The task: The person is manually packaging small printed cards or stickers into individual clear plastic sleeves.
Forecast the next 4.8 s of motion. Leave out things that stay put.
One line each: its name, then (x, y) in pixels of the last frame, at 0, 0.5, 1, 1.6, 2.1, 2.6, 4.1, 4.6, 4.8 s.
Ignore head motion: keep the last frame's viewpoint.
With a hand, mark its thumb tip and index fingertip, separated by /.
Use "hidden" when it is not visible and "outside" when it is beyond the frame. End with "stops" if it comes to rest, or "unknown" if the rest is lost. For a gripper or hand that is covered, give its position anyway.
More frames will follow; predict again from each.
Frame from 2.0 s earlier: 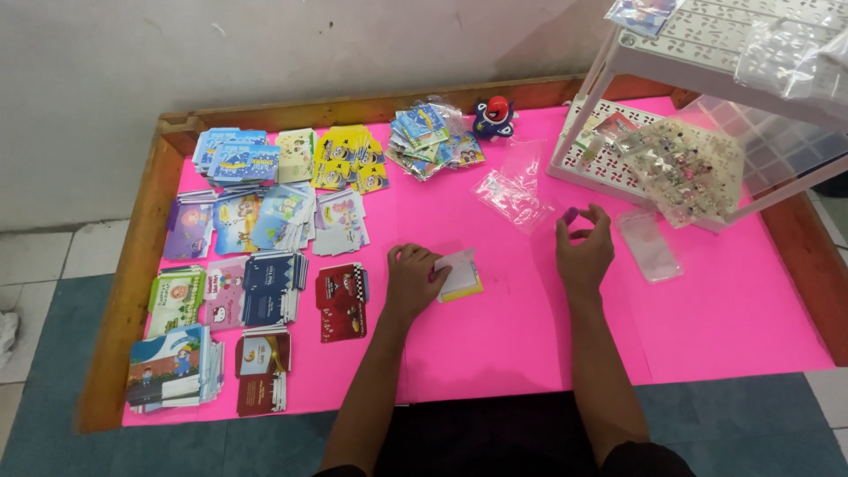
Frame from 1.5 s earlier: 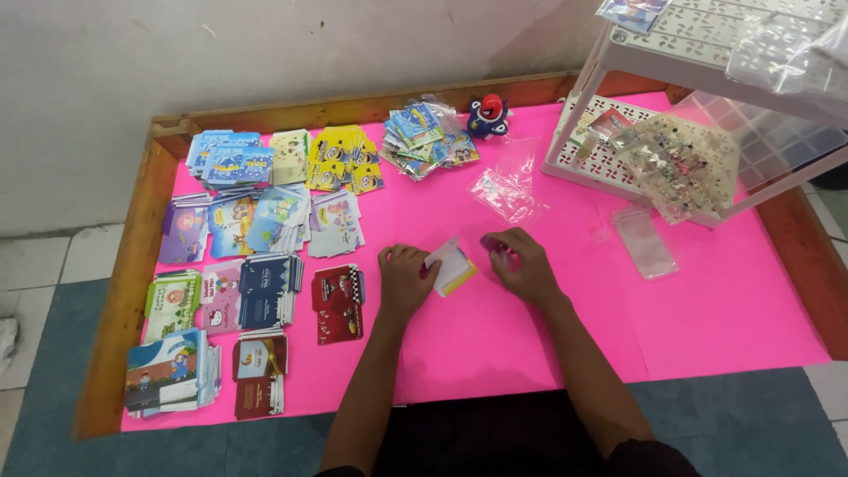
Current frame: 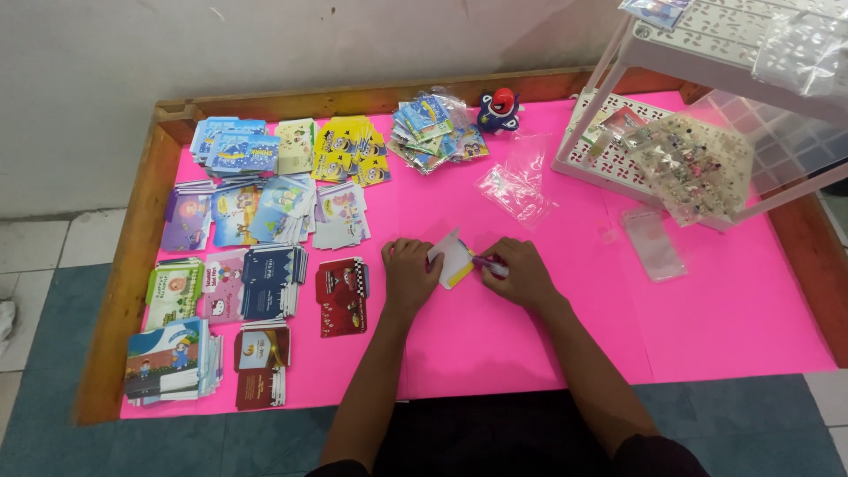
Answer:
purple and white glue stick: (492, 266) (474, 283) (482, 276) (489, 266) (473, 253) (481, 265) (510, 248) (574, 223) (576, 222)
left hand: (440, 254)/(433, 249) (440, 254)/(434, 249) (440, 253)/(433, 249) (440, 254)/(435, 251) (440, 253)/(434, 249) (440, 253)/(434, 249) (438, 261)/(435, 249) (459, 276)/(458, 265) (461, 276)/(457, 273)
right hand: (481, 272)/(482, 260) (461, 290)/(460, 278) (472, 284)/(472, 271) (477, 269)/(481, 257) (466, 254)/(469, 243) (474, 263)/(478, 256) (502, 247)/(502, 235) (564, 220)/(574, 208) (565, 221)/(574, 212)

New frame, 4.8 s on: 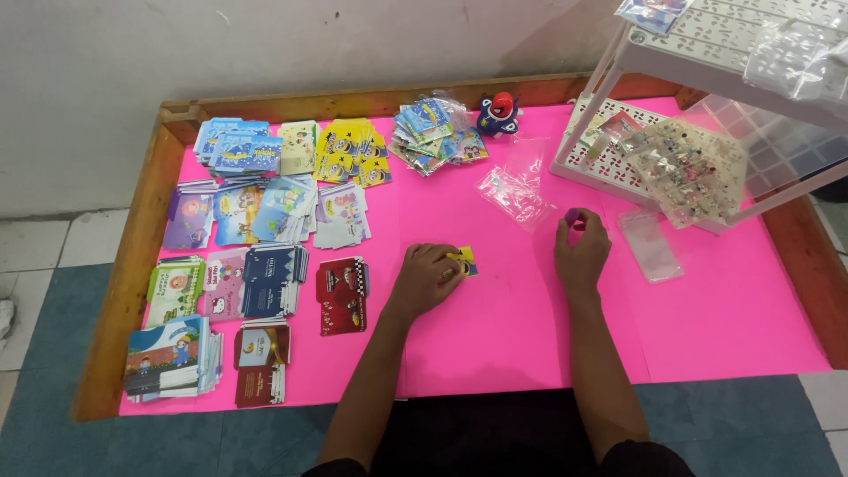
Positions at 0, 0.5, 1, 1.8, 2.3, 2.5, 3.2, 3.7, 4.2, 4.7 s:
yellow cartoon envelope: (458, 262) (461, 262) (454, 259) (454, 255) (454, 243) (454, 243) (457, 248) (456, 248) (455, 246) (446, 243)
stack of clear plastic sleeves: (649, 245) (649, 245) (649, 245) (649, 245) (649, 245) (649, 245) (645, 236) (587, 233) (577, 231) (590, 235)
single clear plastic sleeve: hidden hidden hidden hidden hidden hidden hidden (595, 226) (583, 223) (488, 253)
left hand: (461, 276)/(456, 272) (457, 269)/(461, 260) (455, 269)/(455, 253) (449, 268)/(452, 265) (459, 258)/(458, 265) (451, 250)/(452, 264) (447, 253)/(454, 258) (447, 252)/(449, 269) (446, 252)/(447, 268) (439, 245)/(451, 252)
right hand: (563, 222)/(572, 213) (555, 225)/(594, 201) (465, 271)/(465, 252) (463, 260)/(466, 245) (461, 268)/(460, 263) (452, 278)/(457, 260) (653, 243)/(663, 241) (606, 219)/(612, 213) (579, 206)/(581, 203) (486, 224)/(484, 224)

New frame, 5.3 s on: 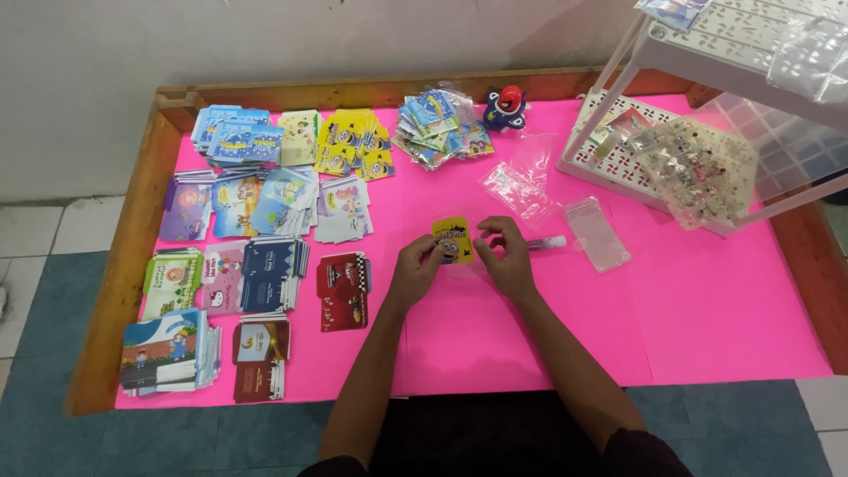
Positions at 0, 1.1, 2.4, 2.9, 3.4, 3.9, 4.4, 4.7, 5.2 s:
yellow cartoon envelope: (453, 241) (459, 256) (482, 230) (479, 232) (466, 239) (460, 264) (457, 271) (457, 273) (458, 280)
single clear plastic sleeve: (468, 258) (451, 238) (464, 247) (470, 241) (466, 244) (460, 263) (457, 268) (457, 271) (460, 277)
left hand: (445, 245)/(453, 253) (437, 239)/(438, 222) (465, 254)/(464, 249) (462, 250)/(462, 248) (454, 247)/(457, 246) (461, 252)/(465, 249) (458, 253)/(458, 231) (463, 264)/(460, 234) (465, 269)/(465, 240)
right hand: (474, 237)/(479, 225) (468, 255)/(470, 256) (488, 230)/(488, 234) (481, 233)/(483, 236) (467, 245)/(475, 242) (471, 249)/(471, 238) (465, 255)/(467, 248) (475, 247)/(474, 239) (473, 264)/(471, 259)

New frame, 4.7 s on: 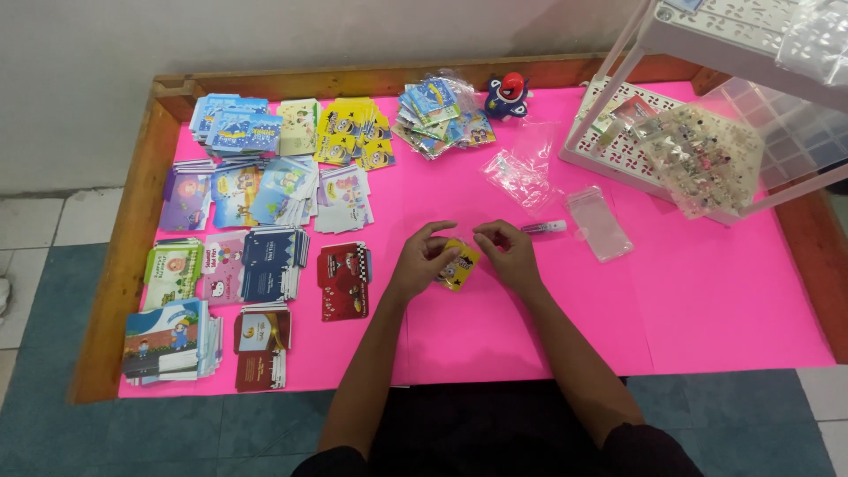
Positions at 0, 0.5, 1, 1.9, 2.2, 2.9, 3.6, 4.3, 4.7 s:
yellow cartoon envelope: (456, 264) (457, 271) (460, 273) (461, 274) (461, 274) (458, 271) (466, 195) (430, 99) (433, 103)
single clear plastic sleeve: (456, 262) (458, 268) (461, 270) (463, 271) (462, 271) (459, 268) (467, 194) (432, 98) (434, 101)
left hand: (462, 255)/(458, 225) (463, 260)/(463, 231) (466, 264)/(468, 235) (465, 263)/(469, 234) (465, 262)/(468, 233) (457, 247)/(458, 241) (422, 220)/(434, 214) (429, 225)/(440, 223) (430, 223)/(436, 218)
right hand: (474, 238)/(473, 230) (472, 255)/(469, 251) (473, 252)/(473, 251) (482, 236)/(482, 253) (474, 251)/(476, 246) (483, 236)/(478, 229) (488, 194)/(488, 195) (446, 106)/(458, 100) (459, 173)/(455, 158)

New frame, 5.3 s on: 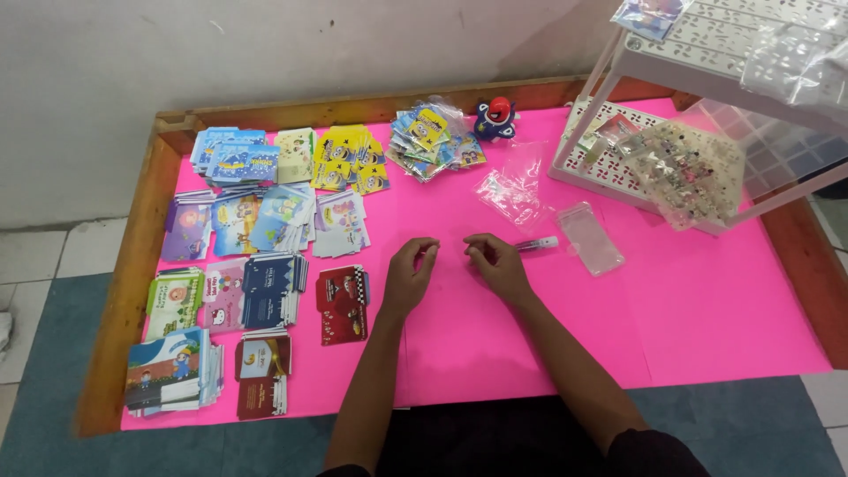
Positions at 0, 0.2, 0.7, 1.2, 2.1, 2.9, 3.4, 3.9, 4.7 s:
purple envelope with white inside: (187, 229) (187, 229) (187, 229) (187, 229) (172, 222) (426, 261) (449, 251) (444, 246) (448, 243)
left hand: (434, 247)/(438, 243) (436, 247)/(439, 243) (437, 247)/(441, 241) (243, 209)/(237, 196) (160, 237)/(150, 233) (431, 206)/(420, 239) (471, 284)/(458, 256) (454, 273)/(451, 269) (446, 271)/(446, 265)
right hand: (472, 250)/(463, 240) (469, 249)/(461, 241) (466, 252)/(456, 245) (465, 253)/(456, 247) (465, 255)/(457, 248) (463, 264)/(468, 218) (471, 254)/(467, 249) (461, 278)/(462, 267) (459, 274)/(461, 267)

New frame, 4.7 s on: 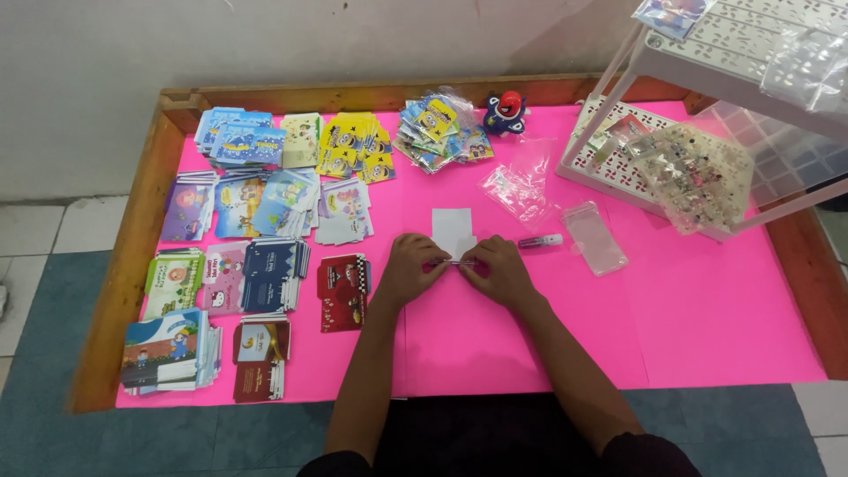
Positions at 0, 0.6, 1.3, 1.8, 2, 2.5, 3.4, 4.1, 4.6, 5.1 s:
purple envelope with white inside: (453, 236) (454, 236) (453, 237) (453, 237) (452, 236) (453, 236) (451, 237) (448, 235) (434, 238) (455, 240)
right hand: (461, 268)/(463, 261) (459, 264)/(465, 259) (470, 262)/(467, 250) (467, 262)/(466, 252) (467, 264)/(466, 253) (453, 263)/(466, 251) (467, 263)/(469, 249) (476, 257)/(465, 248) (483, 266)/(463, 243) (469, 259)/(465, 252)

